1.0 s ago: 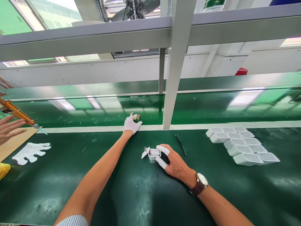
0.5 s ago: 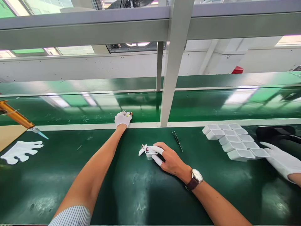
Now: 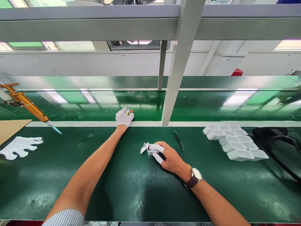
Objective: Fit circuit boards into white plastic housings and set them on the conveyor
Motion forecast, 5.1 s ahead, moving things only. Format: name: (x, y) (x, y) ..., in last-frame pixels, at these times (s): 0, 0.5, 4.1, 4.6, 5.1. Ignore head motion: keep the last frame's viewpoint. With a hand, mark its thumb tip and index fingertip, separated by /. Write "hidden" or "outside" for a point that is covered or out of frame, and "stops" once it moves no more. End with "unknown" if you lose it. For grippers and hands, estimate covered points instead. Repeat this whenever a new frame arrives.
white housing with circuit board and cap: (152, 149) (152, 151) hidden hidden (165, 145)
circuit board with white cap: (129, 112) (143, 138) stops
left hand: (132, 115)/(127, 110) (144, 143)/(144, 132) unknown
right hand: (156, 154)/(150, 148) (156, 155)/(150, 148) (159, 155)/(158, 154) (167, 154)/(164, 157) (169, 152)/(168, 143)

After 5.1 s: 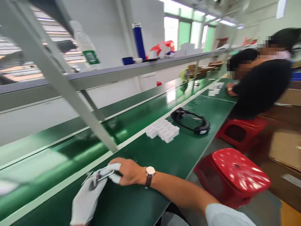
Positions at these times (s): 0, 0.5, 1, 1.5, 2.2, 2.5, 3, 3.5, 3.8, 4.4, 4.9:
white housing with circuit board and cap: (103, 175) (92, 182) (90, 151) (97, 139) outside stops
circuit board with white cap: (94, 183) (94, 183) (94, 183) (94, 183) (94, 185) (95, 183) (98, 179) (97, 183) (99, 181) (100, 183) (102, 177)
white plastic housing: hidden (148, 135) (148, 135) (148, 135) (149, 135) (149, 135) (124, 162) (103, 203) stops
right hand: (110, 179)/(106, 171) (106, 182)/(97, 178) (120, 147)/(117, 142) (122, 131)/(124, 128) (132, 137)/(128, 134) (153, 137)/(150, 139) (129, 161)/(118, 166) (99, 190)/(83, 197) (96, 180)/(81, 182) (100, 185)/(85, 182) (99, 188)/(88, 188)

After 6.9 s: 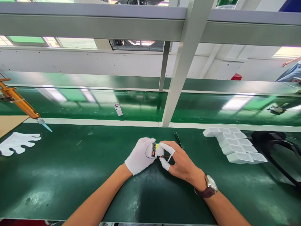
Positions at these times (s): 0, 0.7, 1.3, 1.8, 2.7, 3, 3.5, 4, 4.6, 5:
circuit board with white cap: (158, 150) (158, 150) (158, 151) (158, 152) hidden hidden hidden hidden hidden (150, 148)
left hand: (154, 154)/(154, 140) (155, 155)/(155, 141) (156, 154)/(155, 142) (154, 154)/(157, 142) (152, 146)/(149, 139) (152, 149)/(152, 142) (155, 147)/(153, 139) (152, 151)/(152, 144) (151, 152)/(153, 144) (149, 148)/(148, 146)
right hand: (165, 157)/(158, 146) (165, 157)/(156, 145) (165, 158)/(156, 145) (161, 160)/(154, 147) (156, 154)/(152, 148) (159, 155)/(153, 149) (159, 155)/(152, 148) (159, 154)/(152, 148) stops

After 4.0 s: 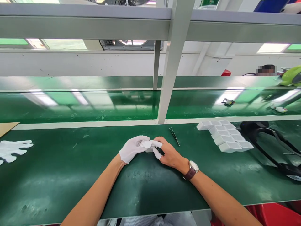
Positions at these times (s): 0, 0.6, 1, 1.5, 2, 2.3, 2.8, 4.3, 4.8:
circuit board with white cap: hidden hidden (146, 145) (151, 138) (147, 140) (147, 140) hidden hidden hidden
white plastic housing: (148, 146) (150, 146) (150, 146) (154, 142) (150, 142) (150, 142) (153, 141) (153, 143) (155, 139)
left hand: (149, 147)/(149, 141) (148, 149)/(149, 141) (146, 145)/(145, 144) (148, 151)/(149, 140) (147, 145)/(147, 141) (147, 146)/(147, 140) (154, 149)/(150, 134) (150, 147)/(150, 139) (153, 149)/(151, 135)
right hand: (155, 150)/(148, 144) (155, 151)/(146, 145) (155, 151)/(147, 145) (159, 145)/(153, 139) (155, 147)/(152, 143) (156, 149)/(152, 145) (159, 140)/(154, 137) (156, 146)/(155, 141) (159, 138)/(157, 136)

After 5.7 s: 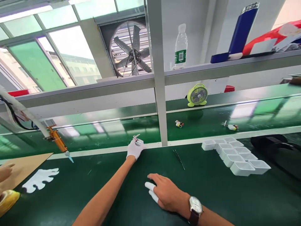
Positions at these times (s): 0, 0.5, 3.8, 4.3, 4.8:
white plastic housing: (136, 144) (127, 136) hidden hidden hidden

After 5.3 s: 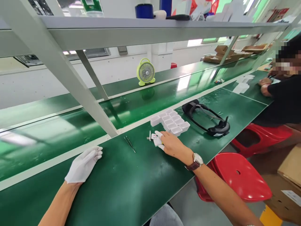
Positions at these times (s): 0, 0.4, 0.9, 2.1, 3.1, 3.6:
circuit board with white cap: (157, 141) (154, 137) (143, 146) (143, 146) (107, 166) (103, 169)
white plastic housing: (155, 120) (155, 120) (155, 120) hidden (96, 162) (95, 168)
left hand: (96, 151)/(98, 148) (96, 153)/(100, 149) (95, 154)/(101, 150) (99, 157)/(95, 146) (88, 176)/(78, 157) (89, 177)/(79, 159)
right hand: (163, 143)/(156, 138) (153, 142)/(149, 132) (151, 131)/(148, 128) (144, 151)/(139, 143) (113, 167)/(100, 159) (109, 173)/(101, 162)

